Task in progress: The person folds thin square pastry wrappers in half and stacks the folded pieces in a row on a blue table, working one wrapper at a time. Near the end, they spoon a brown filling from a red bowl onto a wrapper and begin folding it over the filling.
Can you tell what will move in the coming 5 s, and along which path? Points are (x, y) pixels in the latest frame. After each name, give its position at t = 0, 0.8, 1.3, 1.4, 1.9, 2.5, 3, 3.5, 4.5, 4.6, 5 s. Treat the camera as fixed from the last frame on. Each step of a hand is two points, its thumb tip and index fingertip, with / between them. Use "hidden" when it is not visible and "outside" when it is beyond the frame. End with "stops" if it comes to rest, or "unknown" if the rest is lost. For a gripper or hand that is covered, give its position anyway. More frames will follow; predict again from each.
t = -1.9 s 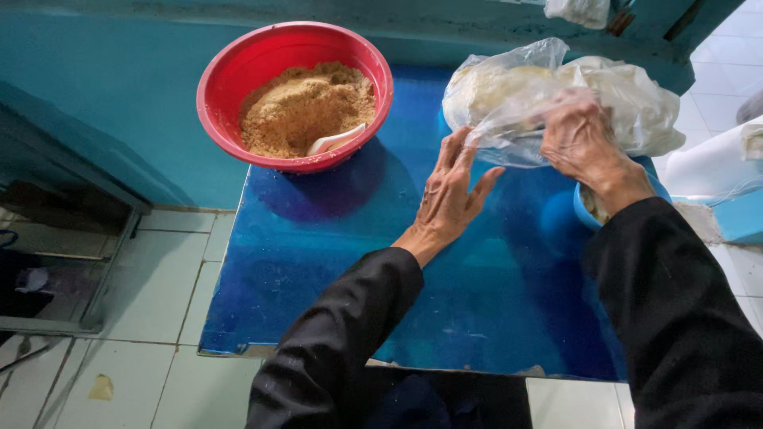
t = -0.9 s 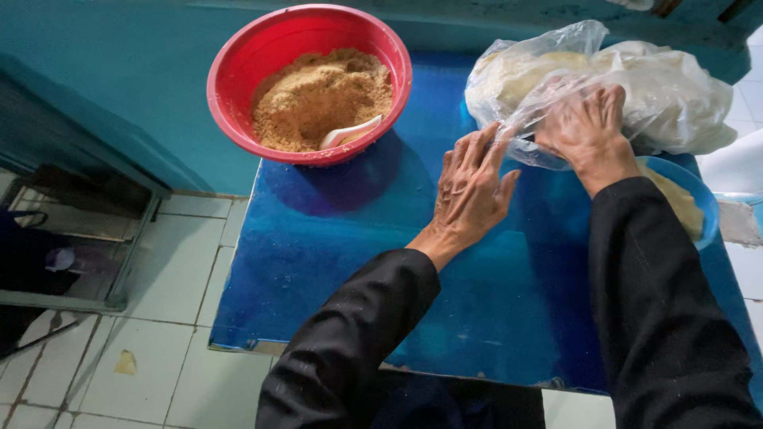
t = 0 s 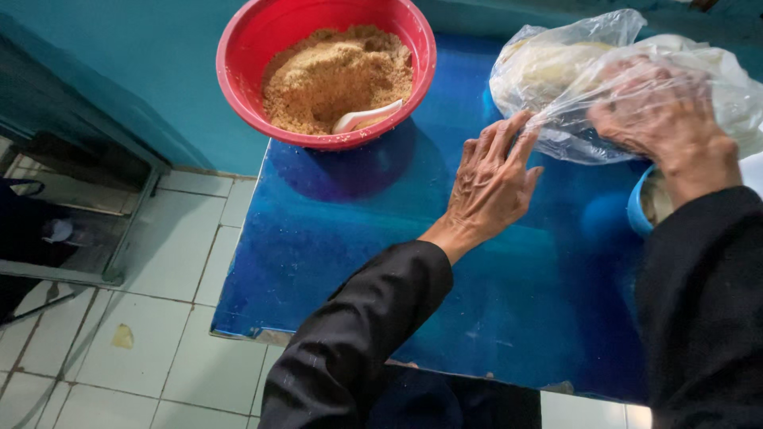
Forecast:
clear plastic bag: (584, 93) (604, 132) (594, 191) (594, 191) (594, 191) (580, 84) (531, 144) stops
stack of pastry wrappers: hidden (627, 236) (461, 383) (453, 384) (374, 373) (361, 264) (409, 312) (404, 324) (359, 303) stops
thin pastry wrapper: hidden hidden hidden hidden hidden hidden hidden (435, 308) (493, 194) (492, 195) (504, 199)
left hand: (535, 174)/(534, 126) (532, 177)/(536, 134) (431, 361)/(465, 342) (415, 381)/(443, 350) (339, 388)/(367, 346) (345, 277)/(356, 243) (403, 322)/(397, 277) (395, 336)/(390, 289) (351, 306)/(308, 240) stops
right hand: (576, 78)/(593, 46) (665, 257)/(644, 223) (489, 412)/(487, 396) outside/(504, 412) (522, 271)/(529, 239) (583, 101)/(600, 74) (421, 361)/(425, 332) (467, 316)/(456, 309) (529, 211)/(524, 204) (524, 214)/(526, 199) (538, 215)/(535, 199)

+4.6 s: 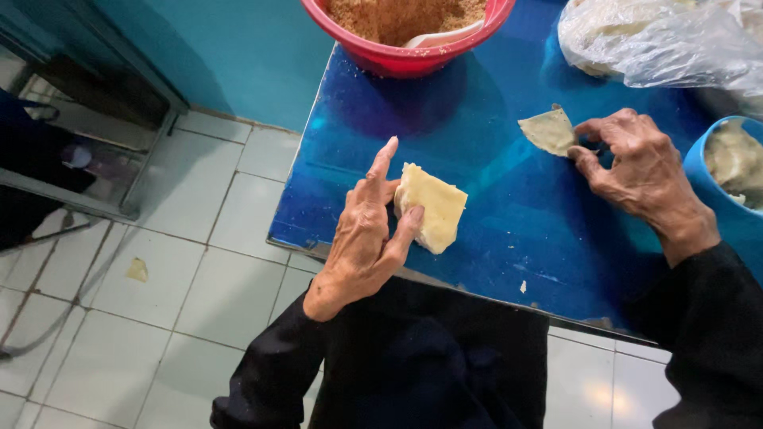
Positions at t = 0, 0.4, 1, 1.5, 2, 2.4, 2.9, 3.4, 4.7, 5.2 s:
stack of pastry wrappers: (429, 207) (430, 208) (436, 210) (430, 211) (432, 211) (449, 217) (449, 222) stops
thin pastry wrapper: (550, 132) (558, 138) (536, 139) stops
thin pastry wrapper: hidden hidden hidden (445, 200) (448, 203) (465, 210) (478, 225) (467, 214) (545, 151) (541, 156)
left hand: (419, 213)/(386, 141) (420, 212)/(384, 139) (429, 211)/(392, 140) (437, 223)/(403, 143) (431, 228)/(411, 150) (448, 238)/(429, 167) (445, 239)/(423, 164) (454, 235)/(424, 164) (453, 230)/(419, 158) (446, 234)/(422, 159)
right hand: (580, 152)/(585, 138) (593, 155)/(593, 138) (470, 235)/(473, 217) (463, 234)/(459, 225) (453, 235)/(455, 221) (466, 243)/(470, 224) (498, 211)/(485, 208) (472, 234)/(473, 216) (559, 170)/(568, 167) (564, 171)/(569, 169)

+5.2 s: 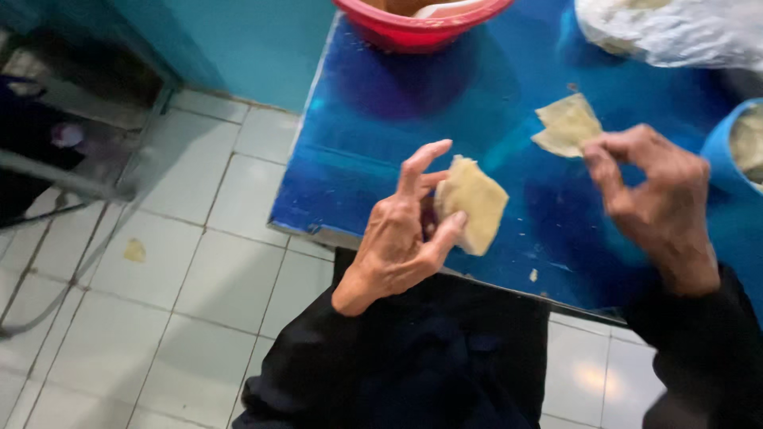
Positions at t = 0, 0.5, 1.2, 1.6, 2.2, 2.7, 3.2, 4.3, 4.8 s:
thin pastry wrapper: hidden hidden (486, 202) (485, 198) (484, 206) (627, 137) (568, 140) stops
thin pastry wrapper: hidden hidden hidden hidden hidden hidden hidden (481, 196) (516, 197)
left hand: (461, 219)/(437, 137) (475, 221)/(441, 139) (479, 226)/(446, 143) (482, 224)/(446, 142) (467, 221)/(446, 141) (465, 221)/(436, 137) (465, 221)/(439, 140) (474, 221)/(440, 139) (468, 218)/(439, 139)
right hand: (586, 153)/(592, 151) (485, 232)/(491, 209) (502, 228)/(496, 224) (503, 227)/(497, 226) (489, 213)/(491, 200) (654, 120)/(638, 116) (570, 167)/(573, 156) (495, 215)/(494, 197) (542, 182)/(536, 175)

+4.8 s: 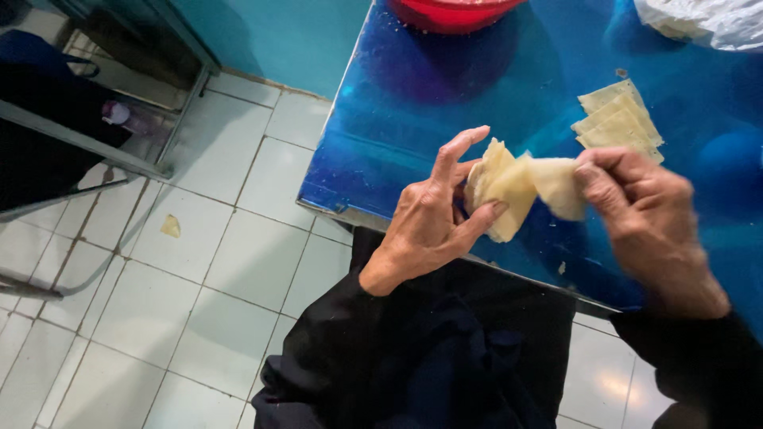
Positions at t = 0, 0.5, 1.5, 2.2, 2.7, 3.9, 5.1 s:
thin pastry wrapper: (554, 186) (676, 88) (622, 148) stops
thin pastry wrapper: hidden hidden hidden (521, 186) (527, 192) (622, 171) hidden
right hand: (584, 172)/(577, 165) (701, 94)/(704, 89) (642, 167)/(649, 160) (533, 206)/(529, 199) (537, 189)/(536, 184) (629, 204)/(633, 191) (589, 184)/(579, 166)

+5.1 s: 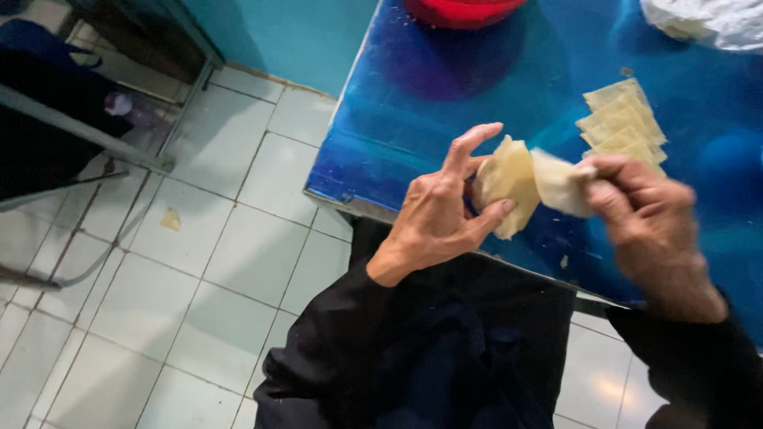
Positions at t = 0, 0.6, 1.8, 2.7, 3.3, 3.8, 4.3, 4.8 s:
thin pastry wrapper: (560, 184) (627, 179) (632, 194) (639, 178) stops
left hand: (512, 205)/(490, 119) (507, 207)/(490, 124) (512, 208)/(492, 126) (512, 199)/(495, 117) (519, 197)/(496, 118) (519, 210)/(494, 119) (527, 218)/(495, 120) (514, 213)/(499, 116)
right hand: (591, 182)/(582, 165) (656, 212)/(641, 197) (651, 174)/(663, 173) (521, 206)/(528, 187) (522, 205)/(524, 191) (541, 204)/(530, 197) (544, 203)/(535, 200) (544, 210)/(536, 191)

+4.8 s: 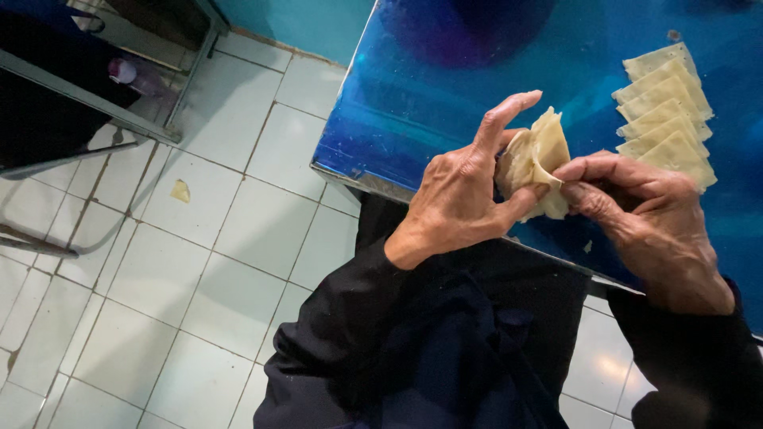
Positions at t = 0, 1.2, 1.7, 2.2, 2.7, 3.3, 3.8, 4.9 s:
stack of pastry wrappers: (528, 164) (538, 167) (539, 169) (542, 167) (536, 168) (550, 170) (543, 171) (540, 172)
thin pastry wrapper: (551, 155) (746, 111) (716, 177) (723, 182) stops
thin pastry wrapper: hidden hidden hidden hidden (562, 158) (649, 159) (661, 195) (680, 191)
left hand: (537, 195)/(528, 88) (528, 194)/(528, 96) (527, 192)/(527, 98) (537, 194)/(530, 101) (547, 183)/(533, 97) (539, 180)/(527, 96) stops
right hand: (570, 192)/(562, 171) (722, 153)/(747, 138) (675, 210)/(679, 198) (678, 211)/(699, 184) (569, 174)/(575, 161) (686, 167)/(685, 157) (720, 220)/(713, 203) (706, 211)/(713, 201)

